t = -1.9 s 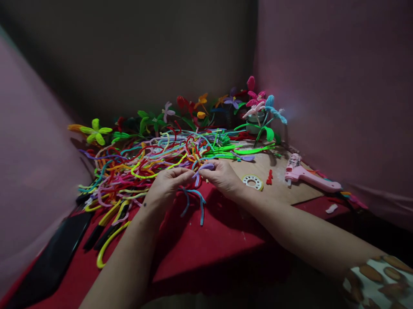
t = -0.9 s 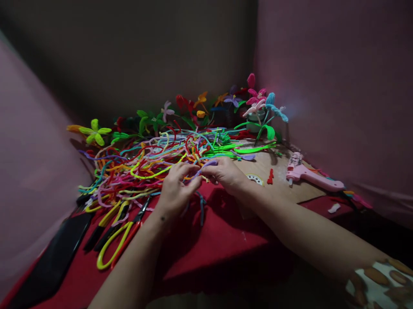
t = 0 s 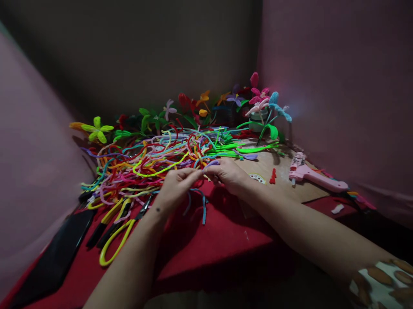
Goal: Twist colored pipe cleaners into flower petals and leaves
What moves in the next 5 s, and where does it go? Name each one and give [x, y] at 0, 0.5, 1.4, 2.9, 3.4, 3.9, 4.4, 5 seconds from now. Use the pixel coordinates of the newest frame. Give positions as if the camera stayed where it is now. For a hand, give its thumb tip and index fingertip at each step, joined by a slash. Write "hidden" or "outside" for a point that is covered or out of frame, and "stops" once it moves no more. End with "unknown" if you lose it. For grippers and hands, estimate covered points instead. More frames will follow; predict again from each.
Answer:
purple pipe cleaner petal: [211, 164] [208, 166] [209, 168] [204, 165] [200, 160] [250, 158] stops
left hand: [201, 172]/[204, 177] [200, 180]/[202, 185] [203, 180]/[201, 188] [206, 175]/[204, 186] [201, 172]/[199, 176] [243, 158]/[236, 165] [241, 151]/[234, 157] [193, 152]/[191, 156]
right hand: [205, 173]/[210, 175] [203, 176]/[204, 179] [207, 173]/[206, 176] [205, 163]/[202, 166] [207, 162]/[203, 160] [191, 191]/[194, 195] [191, 186]/[194, 189] [182, 208]/[193, 212]

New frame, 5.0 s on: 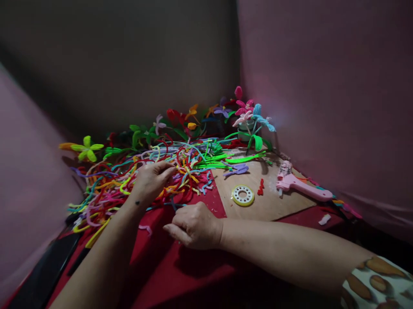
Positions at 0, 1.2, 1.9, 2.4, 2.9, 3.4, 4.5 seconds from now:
long purple pipe cleaner: hidden hidden hidden hidden [206, 151] [205, 181] [179, 170]
left hand: [177, 170]/[177, 173] [193, 149]/[193, 142] [195, 157]/[193, 145] [195, 153]/[194, 146] [180, 182]/[181, 165] [161, 188]/[166, 183] [152, 181]/[151, 177]
right hand: [164, 231]/[178, 233] [196, 138]/[194, 147] [204, 137]/[203, 138] unknown

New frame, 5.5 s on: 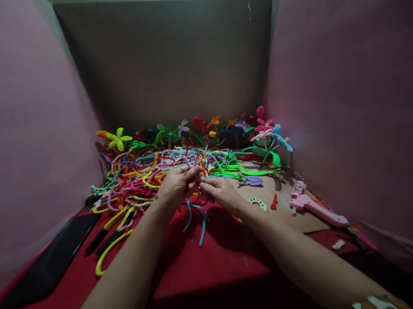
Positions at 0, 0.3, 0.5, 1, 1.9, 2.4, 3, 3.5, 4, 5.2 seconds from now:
long purple pipe cleaner: [197, 179] [196, 177] [195, 177] [195, 178] [192, 170] [190, 170] [197, 174] [198, 173] [198, 173] [203, 172]
left hand: [201, 167]/[201, 172] [192, 164]/[195, 169] [189, 162]/[192, 165] [192, 165]/[194, 167] [204, 176]/[200, 177] [200, 175]/[195, 179] [205, 179]/[202, 180] [206, 179]/[203, 181] [205, 179]/[202, 180] [203, 180]/[202, 178]
right hand: [200, 185]/[205, 196] [198, 189]/[201, 198] [199, 184]/[199, 197] [200, 184]/[202, 195] [202, 182]/[203, 190] [199, 191]/[199, 195] [201, 189]/[204, 191] [203, 189]/[205, 191] [204, 187]/[205, 190] [207, 186]/[207, 187]

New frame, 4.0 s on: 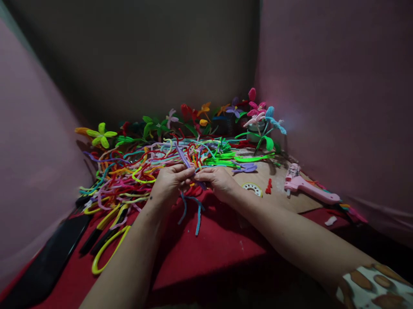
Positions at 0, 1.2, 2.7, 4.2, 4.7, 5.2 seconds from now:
long purple pipe cleaner: [188, 164] [193, 163] [188, 181] [195, 162] [199, 168] [196, 174]
left hand: [196, 170]/[193, 171] [194, 171]/[192, 169] [195, 172]/[194, 170] [192, 171]/[194, 171] [191, 173]/[193, 178] [194, 176]/[195, 181]

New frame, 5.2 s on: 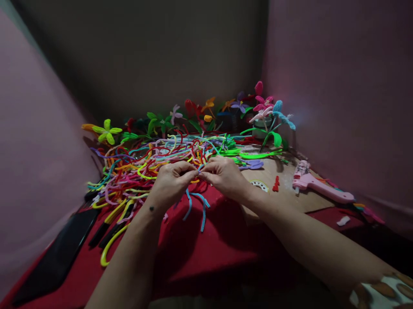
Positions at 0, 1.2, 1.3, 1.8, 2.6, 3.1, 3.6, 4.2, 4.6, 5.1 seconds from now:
long purple pipe cleaner: [201, 170] [202, 175] [202, 174] [202, 174] [204, 170] [210, 164] [209, 167] [217, 162] [214, 166] [210, 172]
left hand: [199, 172]/[200, 177] [201, 167]/[201, 167] [201, 168]/[199, 171] [202, 168]/[199, 174] [202, 165]/[199, 173] [211, 174]/[210, 184] [213, 177]/[211, 187] [205, 175]/[206, 169] [211, 177]/[215, 178] [204, 175]/[207, 175]
right hand: [200, 173]/[201, 179] [199, 179]/[199, 184] [199, 180]/[199, 185] [200, 180]/[203, 186] [200, 174]/[201, 177] [205, 167]/[204, 169] [203, 166]/[205, 170] [216, 157]/[216, 156] [210, 164]/[210, 163] [206, 170]/[208, 171]

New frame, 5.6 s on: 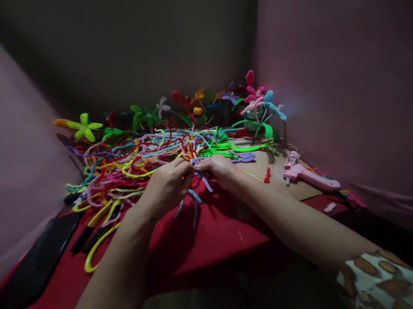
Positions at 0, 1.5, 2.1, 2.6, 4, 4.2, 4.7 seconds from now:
long purple pipe cleaner: [199, 169] [197, 165] [197, 166] [200, 166] [191, 157] [188, 155] [189, 158]
left hand: [191, 173]/[194, 176] [200, 172]/[195, 151] [207, 185]/[205, 170] [203, 184]/[203, 170] [192, 166]/[189, 165] [190, 165]/[186, 165] [194, 168]/[190, 167]
right hand: [195, 169]/[200, 172] [198, 164]/[196, 163] [196, 167]/[194, 166] [197, 164]/[196, 163] [190, 172]/[196, 174] [189, 168]/[195, 173] [195, 159]/[196, 161]

